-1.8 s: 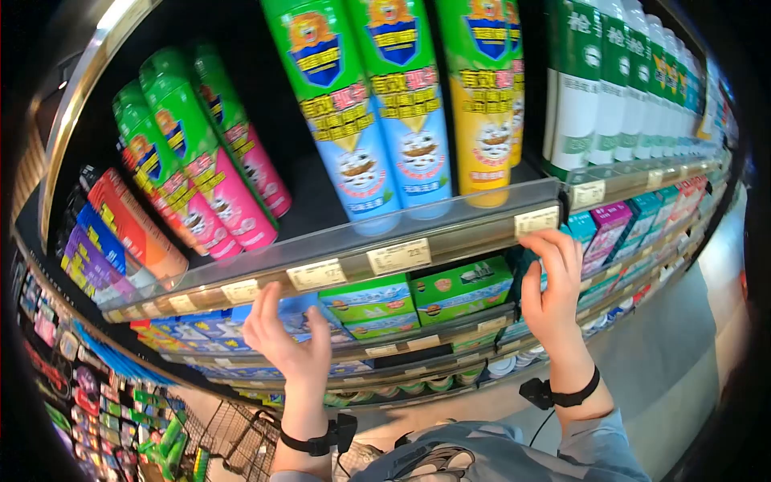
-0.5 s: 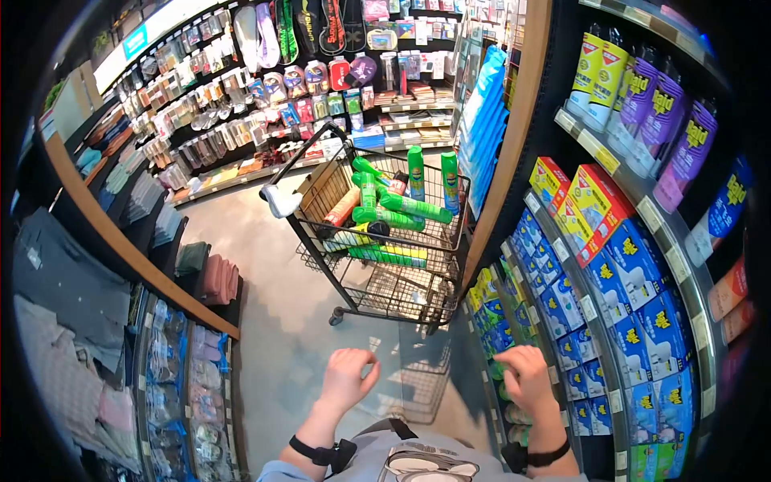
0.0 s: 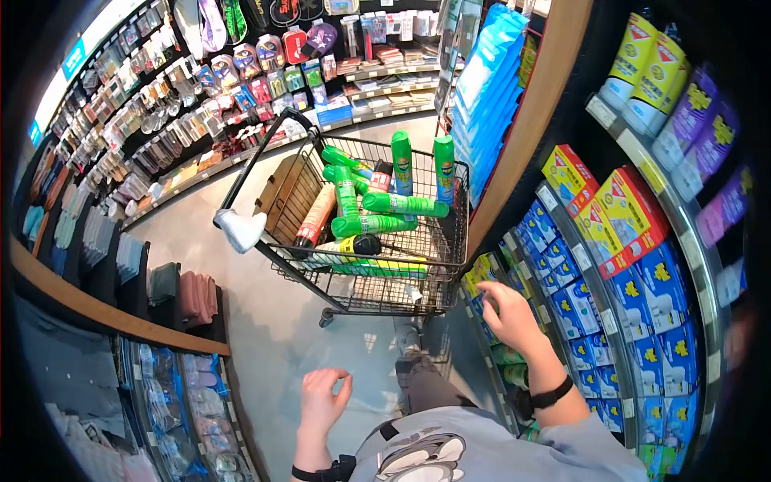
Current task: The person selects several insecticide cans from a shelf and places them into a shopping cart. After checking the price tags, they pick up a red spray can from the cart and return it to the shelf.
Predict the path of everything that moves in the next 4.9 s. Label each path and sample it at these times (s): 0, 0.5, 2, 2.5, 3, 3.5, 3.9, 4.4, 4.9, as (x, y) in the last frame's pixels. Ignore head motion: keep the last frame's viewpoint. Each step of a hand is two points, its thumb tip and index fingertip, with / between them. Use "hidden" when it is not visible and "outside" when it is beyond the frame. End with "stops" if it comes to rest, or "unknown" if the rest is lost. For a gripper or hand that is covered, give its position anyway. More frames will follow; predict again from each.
green spray can with bright blue base: (445, 169) (443, 157) (562, 375) outside hidden hidden hidden hidden hidden
left hand: (349, 380)/(344, 379) (334, 244)/(331, 242) (477, 417)/(510, 373) outside/(622, 468) unknown
right hand: (487, 304)/(481, 289) (445, 171)/(458, 149) (588, 367)/(607, 352) outside unknown

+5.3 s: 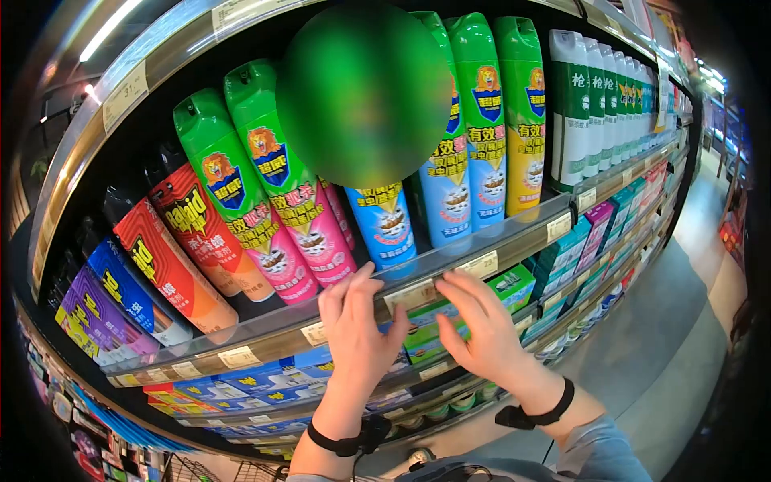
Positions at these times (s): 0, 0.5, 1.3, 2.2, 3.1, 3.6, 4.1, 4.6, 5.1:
left hand: (390, 308)/(377, 285) (391, 310)/(374, 290) outside outside outside outside unknown
right hand: (441, 318)/(446, 279) (503, 385)/(501, 379) outside outside outside (127, 470)/(134, 478) unknown

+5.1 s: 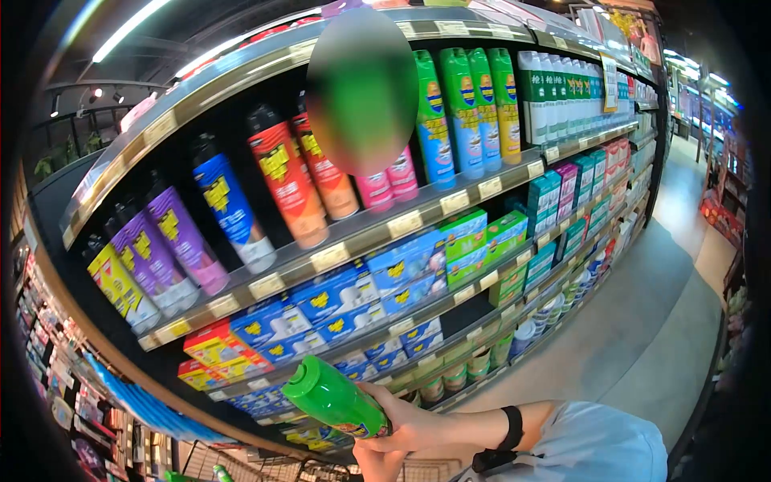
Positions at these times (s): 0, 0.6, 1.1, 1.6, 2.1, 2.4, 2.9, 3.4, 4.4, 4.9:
green spray can with pale blue base: (343, 407) (449, 263) (442, 256) (448, 250) (449, 249) (451, 228) (456, 212) (448, 222) (458, 216) (465, 187)
green spray can with pale blue base: (463, 114) (463, 114) (463, 114) (461, 107) (458, 108) (454, 109) (454, 110) (454, 110) (463, 107) (483, 94)
green spray can with pale blue base: (484, 112) (484, 112) (484, 112) (484, 112) (484, 112) (484, 112) (483, 104) (478, 104) (482, 102) (496, 89)
left hand: (403, 434)/(372, 412) (511, 265)/(496, 259) (506, 257)/(488, 248) (509, 253)/(491, 244) (509, 254)/(496, 248) (511, 246)/(498, 237) (514, 236)/(501, 228) (508, 251)/(489, 233) (513, 243)/(501, 234) (508, 234)/(486, 217)
right hand: (363, 443)/(353, 380) (489, 191)/(485, 162) (473, 179)/(471, 158) (469, 176)/(467, 157) (470, 174)/(470, 160) (466, 173)/(468, 160) (496, 166)/(494, 155) (488, 162)/(486, 154) (474, 165)/(475, 166) (509, 176)/(495, 169)

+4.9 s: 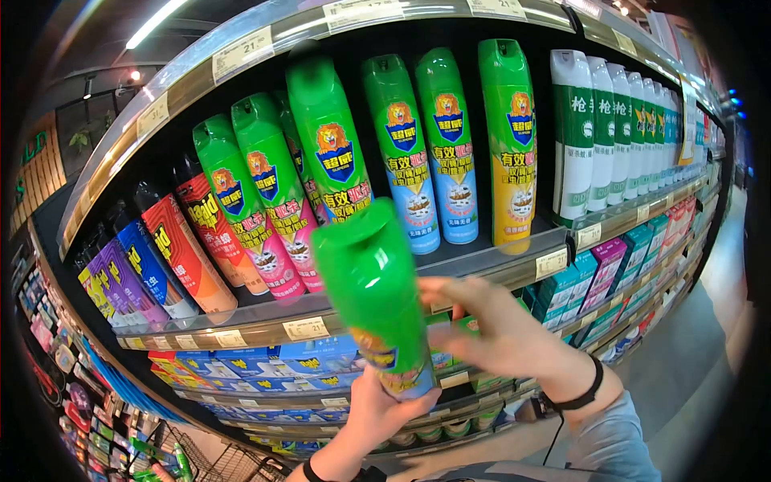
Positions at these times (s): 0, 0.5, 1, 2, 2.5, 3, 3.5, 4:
green spray can with pale blue base: (383, 307) (511, 132) (420, 145) (411, 163) stops
left hand: (433, 393)/(411, 355) (428, 301)/(394, 252) (420, 323)/(402, 286) (424, 310)/(416, 283) (437, 305)/(426, 272) (432, 302)/(422, 276) (432, 303)/(422, 290) (363, 425)/(355, 415)
right hand: (423, 342)/(427, 302) (439, 215)/(479, 145) (409, 202)/(429, 149) (416, 235)/(443, 205) (414, 236)/(443, 205) (415, 245)/(444, 203) (426, 245)/(453, 195) (428, 386)/(425, 388)

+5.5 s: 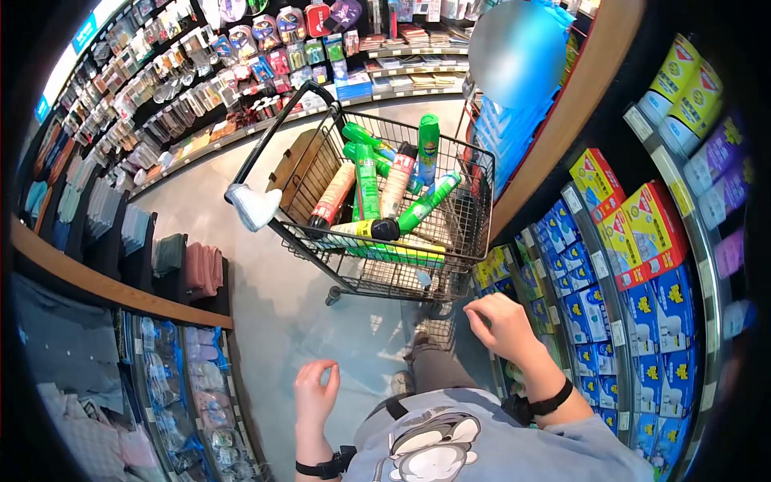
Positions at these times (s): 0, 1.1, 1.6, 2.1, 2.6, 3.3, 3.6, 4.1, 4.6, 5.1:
green spray can with pale blue base: (428, 151) (446, 92) (480, 143) (594, 371) hidden hidden hidden hidden hidden hidden
left hand: (334, 368)/(332, 367) (429, 177)/(421, 148) (454, 235)/(448, 202) (505, 412)/(526, 354) outside unknown
right hand: (471, 316)/(472, 312) (445, 148)/(455, 120) (503, 148)/(493, 164) (501, 412)/(508, 398) outside unknown

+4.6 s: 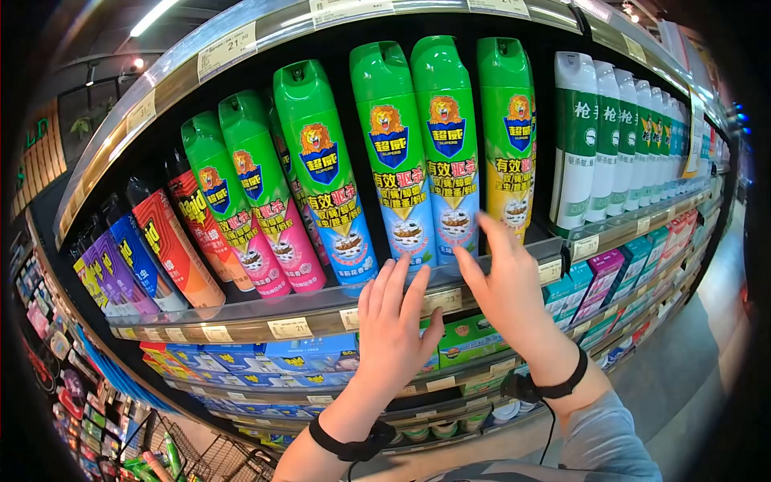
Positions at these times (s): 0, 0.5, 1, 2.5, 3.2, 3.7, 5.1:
green spray can with pale blue base: (394, 163) (392, 162) (394, 158) (392, 160) (378, 239) hidden hidden
green spray can with pale blue base: (449, 154) (447, 152) (445, 153) (439, 151) (408, 236) hidden hidden
left hand: (432, 312)/(426, 267) (439, 305)/(431, 256) (445, 301)/(431, 251) (448, 293)/(426, 237) (298, 481)/(291, 480) outside (149, 472)/(149, 470)
right hand: (458, 256)/(486, 209) (457, 289)/(461, 260) (458, 282)/(455, 253) (446, 263)/(451, 242) (338, 421)/(357, 426) (204, 480)/(214, 481) (175, 474)/(169, 473)

